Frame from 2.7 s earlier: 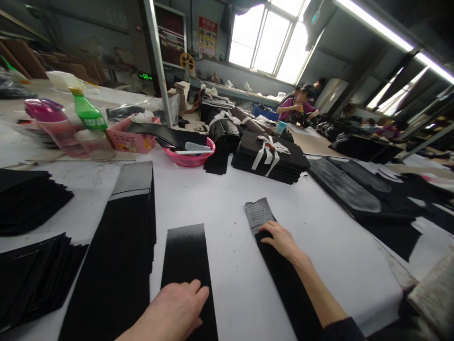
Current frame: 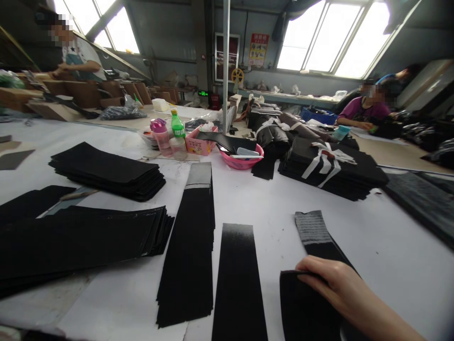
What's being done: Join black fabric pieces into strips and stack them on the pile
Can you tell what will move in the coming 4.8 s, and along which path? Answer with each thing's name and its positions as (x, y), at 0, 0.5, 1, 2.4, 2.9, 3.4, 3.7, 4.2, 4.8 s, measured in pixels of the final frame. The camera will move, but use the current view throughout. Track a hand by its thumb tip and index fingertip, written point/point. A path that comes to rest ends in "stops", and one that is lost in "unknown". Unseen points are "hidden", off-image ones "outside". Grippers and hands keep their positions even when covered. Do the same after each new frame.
black fabric piece: (311, 311) (299, 309) (311, 307) (242, 274) (241, 271) stops
right hand: (300, 274)/(299, 280) (289, 280)/(292, 291) (312, 278)/(310, 276) (252, 234)/(255, 241) stops

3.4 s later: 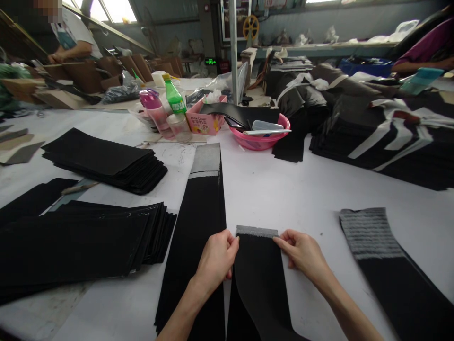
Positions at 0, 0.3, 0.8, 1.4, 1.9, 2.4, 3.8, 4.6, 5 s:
black fabric piece: (262, 292) (261, 289) (262, 290) (262, 289) (262, 292) (262, 294) (262, 308) stops
left hand: (239, 237)/(234, 251) (239, 236)/(235, 251) (240, 237)/(235, 252) (239, 237)/(235, 251) (240, 237)/(235, 251) (239, 238)/(235, 252) (242, 234)/(245, 226) (242, 237)/(250, 230) (246, 238)/(254, 231)
right hand: (276, 238)/(284, 249) (277, 238)/(283, 249) (276, 237)/(282, 248) (277, 237)/(282, 248) (277, 237)/(282, 248) (278, 237)/(286, 242) (258, 233)/(257, 228) (261, 236)/(255, 235) (262, 235)/(255, 234)

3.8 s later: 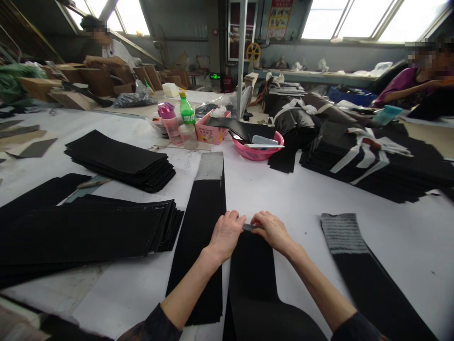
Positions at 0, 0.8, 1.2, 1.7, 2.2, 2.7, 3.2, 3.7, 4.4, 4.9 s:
left hand: (241, 230)/(243, 223) (241, 232)/(248, 227) (244, 233)/(251, 228) (245, 234)/(254, 228) (245, 235)/(257, 228) (246, 235)/(260, 229) (246, 235)/(261, 229) (240, 229)/(244, 228) stops
right hand: (254, 229)/(254, 225) (257, 232)/(251, 231) (257, 231)/(252, 231) (264, 232)/(256, 231) (267, 232)/(260, 231) (273, 236)/(263, 232) (286, 236)/(275, 234) (257, 236)/(249, 228) (259, 234)/(244, 227) (260, 233)/(244, 226)

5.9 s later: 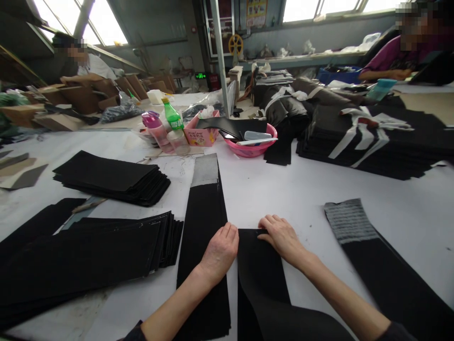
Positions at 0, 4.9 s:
left hand: (232, 240)/(239, 231) (290, 339)/(303, 334)
right hand: (261, 235)/(261, 231) (368, 255)/(362, 251)

